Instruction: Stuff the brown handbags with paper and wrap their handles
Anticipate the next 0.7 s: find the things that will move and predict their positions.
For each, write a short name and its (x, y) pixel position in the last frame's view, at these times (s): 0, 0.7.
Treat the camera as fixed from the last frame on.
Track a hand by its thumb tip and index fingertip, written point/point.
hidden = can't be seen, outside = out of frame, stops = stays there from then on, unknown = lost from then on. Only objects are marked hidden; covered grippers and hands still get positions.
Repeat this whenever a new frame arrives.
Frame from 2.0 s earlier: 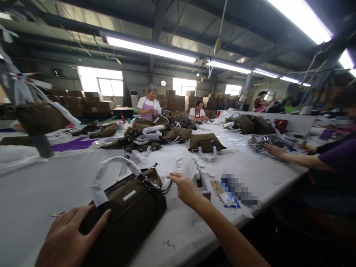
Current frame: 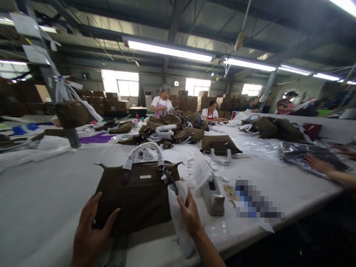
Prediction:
left hand: (114, 206)/(99, 189) (170, 192)/(165, 188)
right hand: (177, 195)/(181, 179) (186, 213)/(187, 196)

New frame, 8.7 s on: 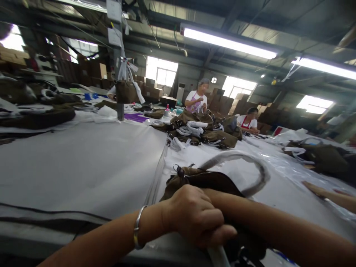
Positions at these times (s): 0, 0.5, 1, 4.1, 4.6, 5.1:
brown handbag with wrapped handles: (209, 200) (192, 194) (196, 194) stops
large white stuffing paper sheet: (89, 169) (89, 169) (89, 169) (100, 187) (100, 182) (100, 176)
left hand: (233, 227)/(208, 225) (186, 160)/(191, 160) (128, 157)/(130, 155) (116, 159)/(116, 155) unknown

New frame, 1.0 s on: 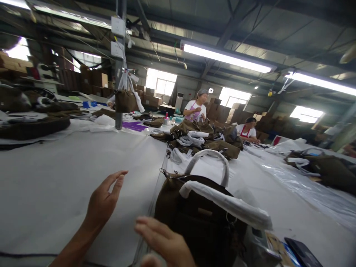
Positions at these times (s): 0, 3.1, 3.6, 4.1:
large white stuffing paper sheet: (75, 189) (87, 221) (87, 215) (88, 208)
left hand: (124, 177)/(127, 173) (110, 179)/(111, 173) unknown

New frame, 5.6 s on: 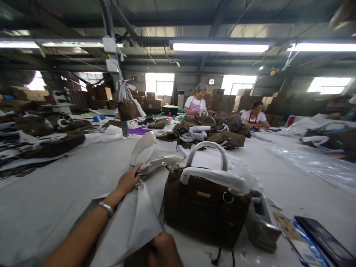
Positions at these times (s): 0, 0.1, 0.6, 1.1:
right hand: (143, 235)/(141, 222) (157, 229)/(157, 211) (148, 218)/(150, 213) unknown

